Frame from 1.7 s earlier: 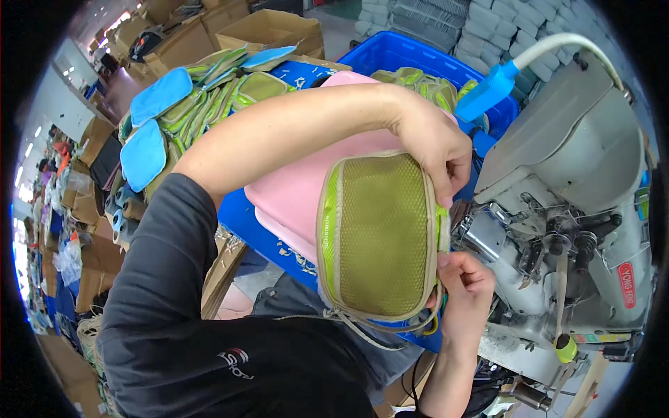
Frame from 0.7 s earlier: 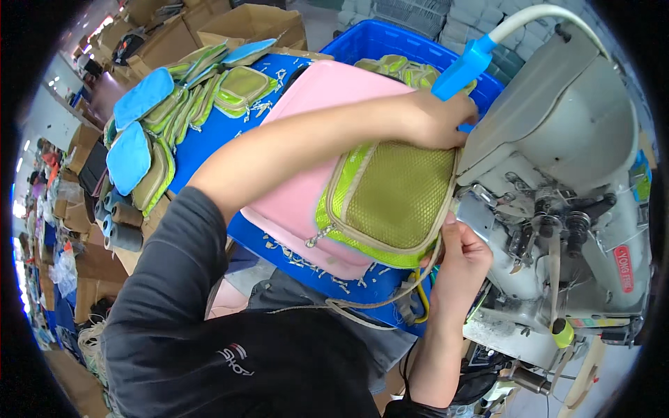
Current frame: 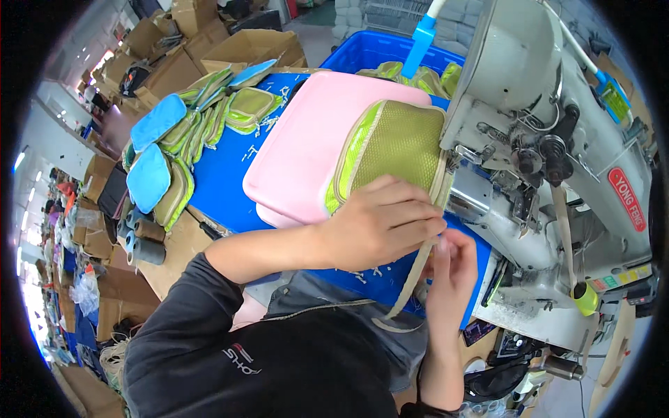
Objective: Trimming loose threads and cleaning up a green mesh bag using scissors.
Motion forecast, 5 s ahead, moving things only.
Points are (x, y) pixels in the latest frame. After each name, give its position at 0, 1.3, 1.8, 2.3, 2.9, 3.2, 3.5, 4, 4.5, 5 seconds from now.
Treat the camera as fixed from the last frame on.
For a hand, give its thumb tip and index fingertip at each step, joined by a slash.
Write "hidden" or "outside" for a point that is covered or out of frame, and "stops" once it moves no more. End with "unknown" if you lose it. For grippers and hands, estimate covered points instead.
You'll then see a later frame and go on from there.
green mesh bag: (392, 162) (394, 139) (397, 134) (372, 151) (366, 167) (367, 169) (370, 164) (373, 153) (379, 164) (372, 161)
beige piping strip: (411, 280) (410, 268) (403, 264) (412, 264) (422, 265) (424, 266) (429, 268) (422, 265) (428, 257) (421, 256)
left hand: (421, 241)/(437, 225) (419, 217)/(437, 208) (416, 212)/(437, 200) (411, 215)/(432, 203) (413, 225)/(438, 206) (417, 225)/(433, 212) (420, 225)/(432, 212) (420, 248)/(436, 222) (209, 394)/(278, 415) (179, 348)/(204, 349)
right hand: (441, 241)/(440, 238) (430, 201)/(429, 199) (411, 201)/(409, 203) (428, 208)/(422, 203) (435, 203)/(429, 206) (435, 212)/(429, 216) (442, 208)/(434, 211) (447, 207)/(438, 202) (450, 199)/(442, 195) (443, 200)/(436, 198)

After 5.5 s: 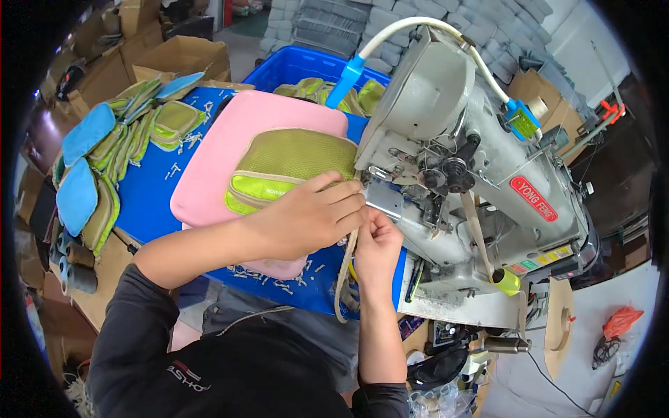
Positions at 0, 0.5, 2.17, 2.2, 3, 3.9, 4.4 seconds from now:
green mesh bag: (293, 172) (295, 176) (298, 165) (298, 165) (300, 157) (291, 183) (300, 209)
beige piping strip: (343, 266) (345, 259) (350, 271) (349, 270) (339, 262) (345, 270) (356, 287)
left hand: (339, 226)/(359, 211) (354, 184)/(354, 177) (343, 235)/(355, 223) (344, 233)/(355, 222) (338, 218)/(355, 206) (337, 227)/(354, 214) (339, 246)/(355, 229)
right hand: (359, 214)/(352, 209) (367, 212)/(357, 212) (357, 214)/(352, 215) (358, 213)/(353, 214) (333, 212)/(329, 214) (336, 215)/(334, 223) (344, 221)/(343, 227)

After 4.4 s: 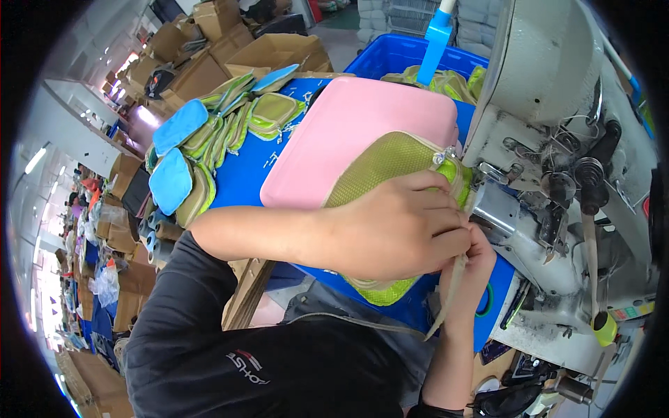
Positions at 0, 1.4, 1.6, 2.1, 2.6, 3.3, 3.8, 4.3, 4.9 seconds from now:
green mesh bag: (395, 209) (401, 189) (403, 191) (409, 163) (412, 151) (414, 147) (401, 154) (386, 171) (385, 183)
beige piping strip: (444, 308) (399, 343) (396, 345) (398, 312) (397, 299) (386, 280) (389, 275) (397, 288) (394, 278)
left hand: (433, 257)/(454, 239) (430, 290)/(445, 272) (429, 293)/(446, 276) (443, 251)/(459, 235) (445, 256)/(459, 240) (431, 243)/(458, 226) (435, 235)/(451, 224) (432, 245)/(455, 226) (432, 246)/(458, 226)
right hand: (446, 227)/(443, 234) (455, 254)/(449, 267) (455, 256)/(447, 268) (468, 222)/(456, 227) (457, 222)/(453, 224) (441, 220)/(439, 216) (448, 220)/(444, 222) (455, 215)/(448, 217) (458, 219)/(451, 228)

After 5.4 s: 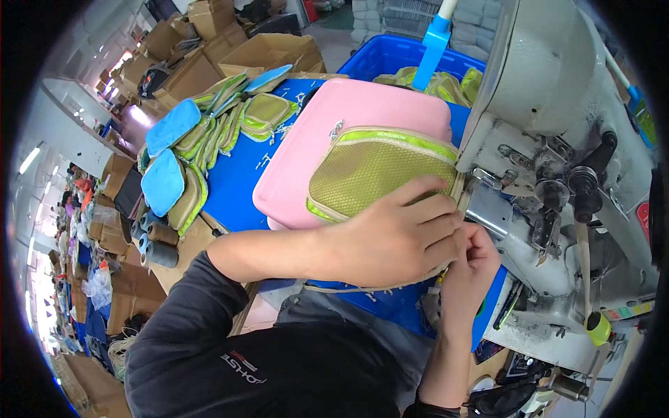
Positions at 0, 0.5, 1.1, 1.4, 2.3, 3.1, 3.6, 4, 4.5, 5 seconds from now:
green mesh bag: (384, 180) (388, 173) (391, 165) (394, 157) (394, 157) (382, 184) (390, 213) (395, 217) (419, 228) (424, 238)
beige piping strip: (387, 287) (385, 289) (383, 288) (388, 280) (381, 269) (389, 278) (402, 297) (432, 294) (427, 276) (362, 323)
left hand: (429, 252)/(453, 234) (434, 256)/(453, 241) (433, 255)/(449, 242) (436, 242)/(452, 232) (428, 235)/(453, 221) (423, 242)/(455, 227) (422, 251)/(453, 226) (427, 257)/(456, 231) (424, 239)/(457, 218) (430, 244)/(450, 231)
right hand: (459, 224)/(450, 232) (453, 227)/(447, 235) (451, 229)/(445, 232) (452, 219)/(446, 222) (430, 219)/(426, 220) (433, 228)/(430, 227) (451, 224)/(442, 226) (465, 222)/(452, 226) (410, 301)/(403, 293) (290, 414)/(295, 396)

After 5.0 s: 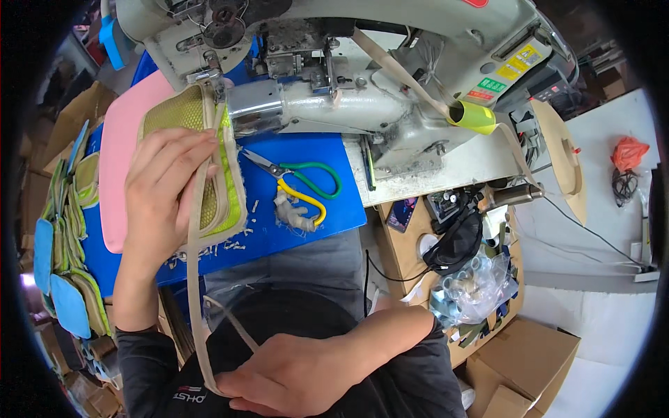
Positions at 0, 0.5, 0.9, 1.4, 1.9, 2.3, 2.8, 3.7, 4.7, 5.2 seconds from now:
green mesh bag: (197, 167) (185, 170) (180, 170) (189, 170) (186, 163) (189, 162) (187, 165) (190, 159) stops
beige piping strip: (194, 272) (198, 225) (194, 226) (230, 232) (228, 231) (231, 227) (217, 227) (210, 218) stops
green and yellow handled scissors: (284, 177) (284, 177) (284, 177) (284, 177) (284, 177) (284, 177) (284, 177) (284, 177) (312, 154) (328, 164)
left hand: (209, 167)/(212, 144) (211, 158)/(213, 138) (203, 182)/(204, 163) (232, 186)/(231, 161) (234, 182)/(236, 153) (232, 180)/(236, 149) (233, 143)/(214, 144) (229, 138)/(238, 154) (241, 144)/(245, 160) (243, 153)/(247, 168)
right hand: (240, 397)/(225, 377) (222, 162)/(222, 167) (220, 165)/(219, 167) (244, 153)/(239, 154) (240, 141)/(242, 144) (247, 140)/(245, 138) (240, 167)/(236, 157) (269, 186)/(263, 177) (331, 184)/(346, 165) (326, 208)/(337, 186)

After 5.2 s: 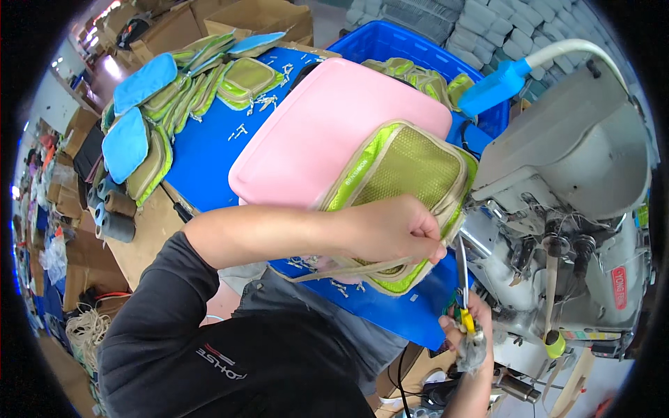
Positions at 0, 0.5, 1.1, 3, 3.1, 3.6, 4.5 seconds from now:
beige piping strip: (366, 270) (337, 246) (352, 252) (343, 248) (354, 235) (356, 232) (318, 238)
green and yellow handled scissors: (464, 301) (432, 311) (428, 307) (415, 280) (416, 278) (448, 318) (417, 303)
left hand: (440, 256)/(427, 264) (449, 224)/(427, 223) (457, 227)/(442, 236) (443, 221)/(431, 211) (447, 212)/(434, 209) (444, 209)/(434, 216) (451, 210)/(459, 202)
right hand: (432, 324)/(452, 317) (446, 334)/(400, 323) (448, 323)/(398, 322) (395, 311)/(419, 296) (405, 309)/(423, 295) (425, 226)/(451, 216) (417, 322)/(430, 298)

